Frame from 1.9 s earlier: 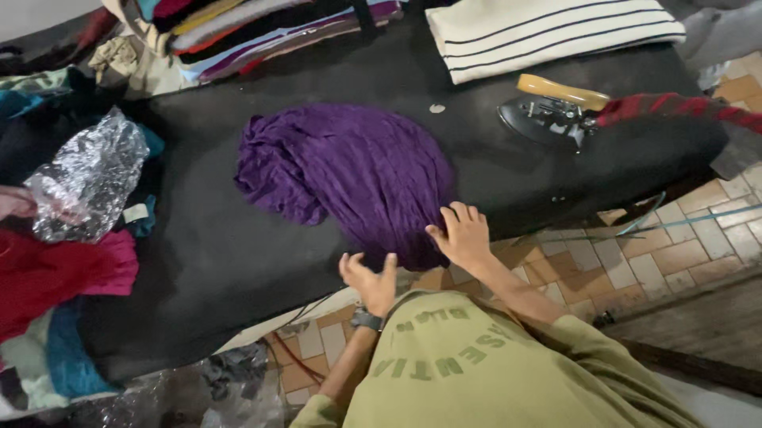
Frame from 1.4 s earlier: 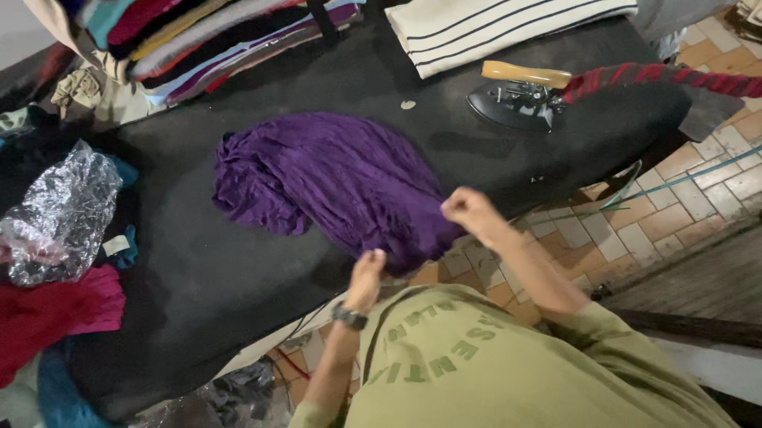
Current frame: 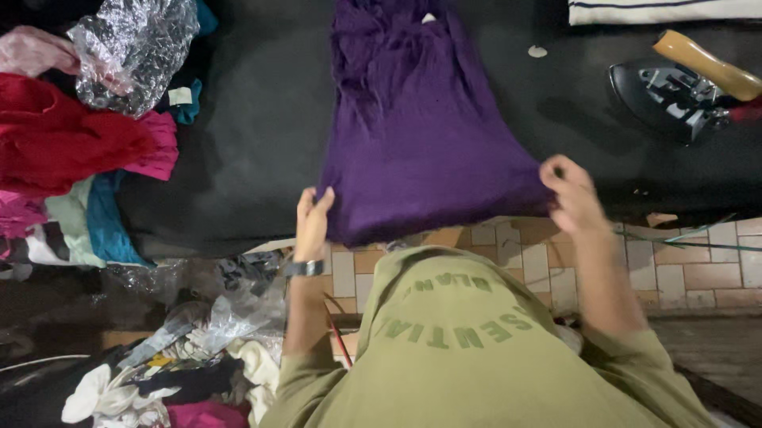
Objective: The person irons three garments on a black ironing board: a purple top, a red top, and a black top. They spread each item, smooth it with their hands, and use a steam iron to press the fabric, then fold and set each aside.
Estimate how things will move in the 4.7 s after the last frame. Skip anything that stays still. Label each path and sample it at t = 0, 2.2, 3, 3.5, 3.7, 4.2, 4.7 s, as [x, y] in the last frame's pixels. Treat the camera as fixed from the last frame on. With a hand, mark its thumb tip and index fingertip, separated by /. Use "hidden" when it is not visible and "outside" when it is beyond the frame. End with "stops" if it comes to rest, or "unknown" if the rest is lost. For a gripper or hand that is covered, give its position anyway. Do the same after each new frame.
purple top: [414, 131] [408, 83] [408, 214] [430, 154] [439, 145] [440, 136] [440, 133]
left hand: [334, 193]/[330, 193] [113, 74]/[75, 27] [173, 200]/[161, 190] [282, 82]/[283, 93] [323, 104]/[318, 112] [311, 106]/[302, 111] [264, 122]/[262, 136]

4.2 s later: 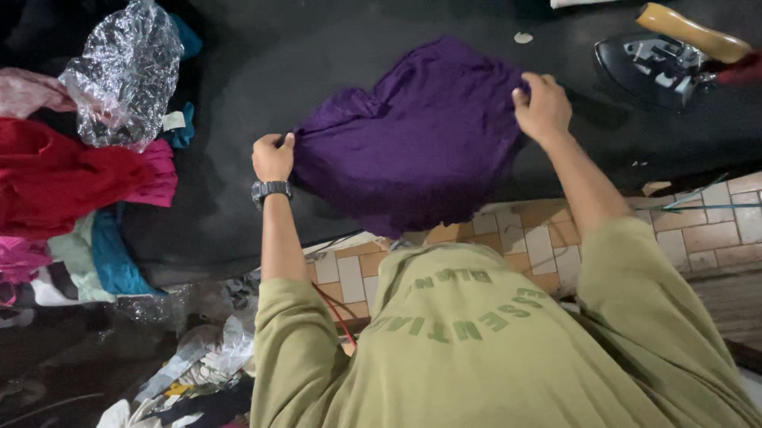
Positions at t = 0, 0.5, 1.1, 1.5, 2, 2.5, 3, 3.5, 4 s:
purple top: [411, 140] [414, 147] [410, 107] [414, 108] [412, 105] [404, 98] [400, 110] [407, 121] [410, 136]
left hand: [292, 129]/[283, 134] [251, 150]/[251, 162] [264, 41]/[254, 56] [273, 52]/[261, 68] [259, 46]/[252, 58] [331, 177]/[318, 182] [335, 202]/[328, 199] [342, 225]/[335, 219] [357, 240]/[348, 240]
right hand: [514, 89]/[522, 73] [627, 79]/[628, 80] [538, 8]/[544, 8] [544, 27]/[550, 26] [538, 20]/[547, 14] [494, 139]/[503, 138] [477, 195]/[485, 195] [538, 190]/[535, 192] [536, 193]/[541, 194]

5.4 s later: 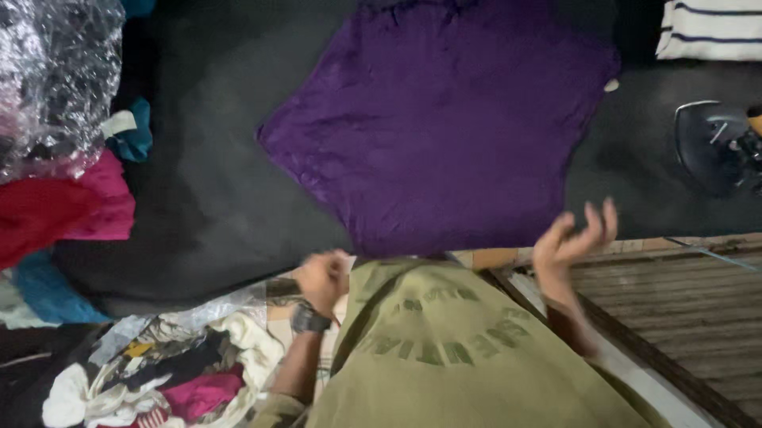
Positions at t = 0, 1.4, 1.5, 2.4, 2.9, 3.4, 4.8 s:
purple top: [446, 131] [442, 126] [437, 116] [435, 116] [452, 200] [460, 188] [440, 123]
left hand: [339, 240]/[336, 245] [343, 176]/[321, 160] [362, 198]/[333, 184] [360, 237]/[334, 219] [259, 362]/[252, 372] [261, 252]/[238, 220] [273, 46]/[264, 38]
right hand: [571, 201]/[592, 189] [578, 142]/[590, 127] [545, 163]/[573, 137] [541, 218]/[553, 199] [703, 267]/[720, 249] [761, 184]/outside outside

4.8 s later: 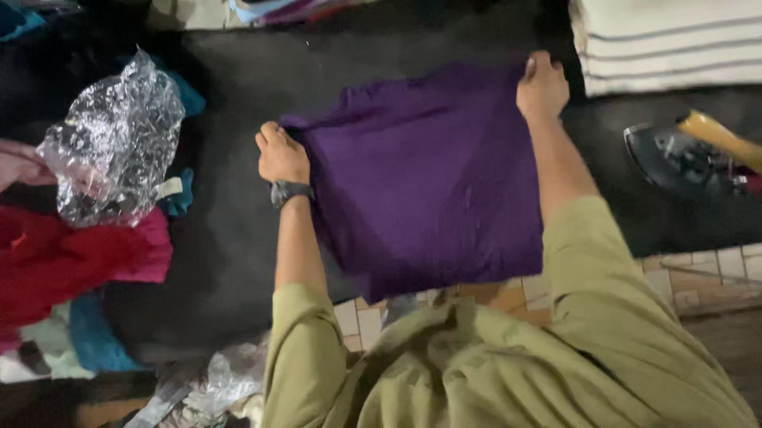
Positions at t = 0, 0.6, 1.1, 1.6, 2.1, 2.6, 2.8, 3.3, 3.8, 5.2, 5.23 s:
purple top: [429, 178] [423, 171] [422, 176] [425, 186] [418, 187] [422, 188] [422, 188] [422, 189] [414, 198] [415, 181] [413, 181]
steam iron with wooden handle: [691, 157] [691, 157] [691, 157] [652, 154] [480, 180] [518, 86] [491, 110] [283, 142] [314, 165] [606, 154] [611, 154]
left hand: [282, 127]/[275, 122] [363, 288]/[357, 292] [368, 302]/[358, 295] [317, 221]/[307, 223] [304, 111]/[289, 111] [286, 133]/[279, 130] [284, 139]/[283, 132] [235, 141]/[231, 139] [350, 275]/[348, 280] [367, 309]/[364, 307] [368, 310]/[364, 309]
right hand: [531, 56]/[543, 44] [530, 256]/[535, 255] [545, 249]/[558, 241] [674, 152]/[700, 144] [498, 173]/[501, 160] [526, 71]/[548, 58] [497, 98]/[513, 83] [303, 130]/[293, 119] [311, 166]/[267, 142] [607, 157]/[632, 144] [613, 164]/[640, 149]

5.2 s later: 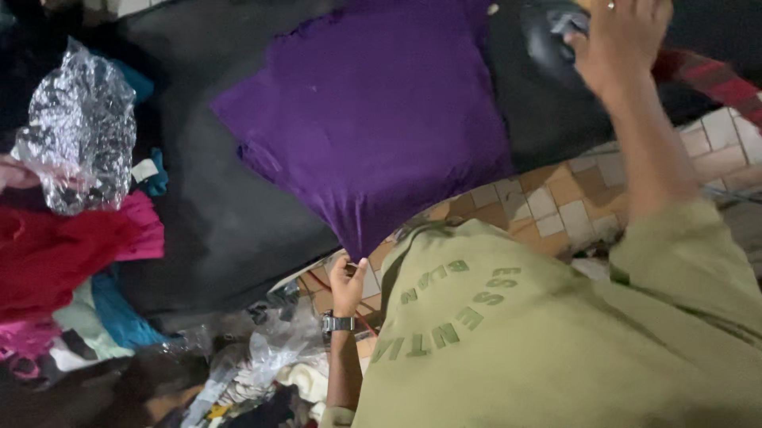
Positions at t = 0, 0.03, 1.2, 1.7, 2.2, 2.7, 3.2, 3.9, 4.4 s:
purple top: [381, 119] [379, 119] [386, 126] [372, 94] [354, 83] [361, 84] [368, 92] [351, 95] [352, 91]
steam iron with wooden handle: [569, 38] [573, 35] [602, 22] [602, 22] [608, 20] [498, 36] [268, 93] [325, 33] [375, 78]
left hand: [364, 257]/[361, 257] [365, 258]/[362, 258] [287, 228]/[278, 218] [249, 77]/[243, 78] [267, 155]/[262, 159] [296, 180]/[286, 181] [290, 190]/[285, 191] [239, 200]/[225, 202] [314, 148]/[299, 128]
right hand: [567, 39]/[590, 15] [574, 43]/[597, 17] [564, 97]/[567, 100] outside outside [512, 40]/outside [270, 88]/[220, 57] [324, 30]/outside [408, 75]/[358, 48]

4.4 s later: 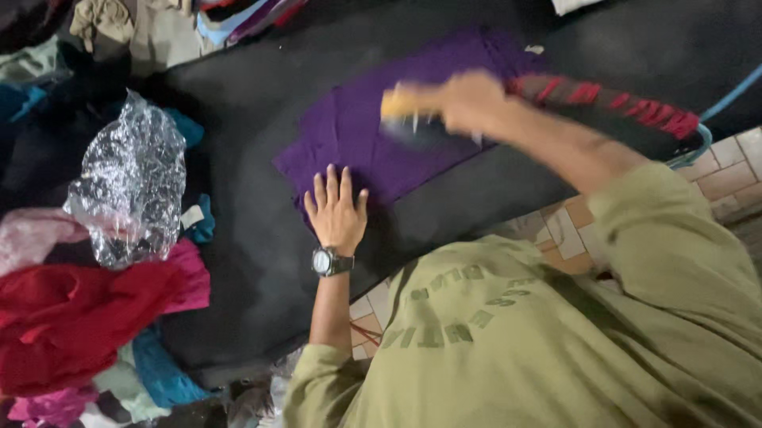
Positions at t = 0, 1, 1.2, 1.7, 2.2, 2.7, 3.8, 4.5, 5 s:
purple top: [399, 131] [408, 127] [408, 127] [417, 103] [359, 70] [406, 106] [419, 157] [423, 146] [401, 150]
steam iron with wooden handle: [426, 119] [610, 67] [618, 65] [618, 65] [618, 65] [618, 65] [618, 65] [629, 87] [512, 122]
left hand: [361, 188]/[345, 168] [345, 229]/[358, 218] [340, 218]/[355, 216] [375, 176]/[364, 166] [318, 184]/[320, 152] [328, 207]/[334, 182] [310, 143]/[302, 144] [300, 205]/[286, 206] [298, 202]/[282, 199]
right hand: [455, 114]/[408, 90] [609, 53]/[654, 15] [515, 97]/[537, 64] [296, 88]/[291, 89] unknown

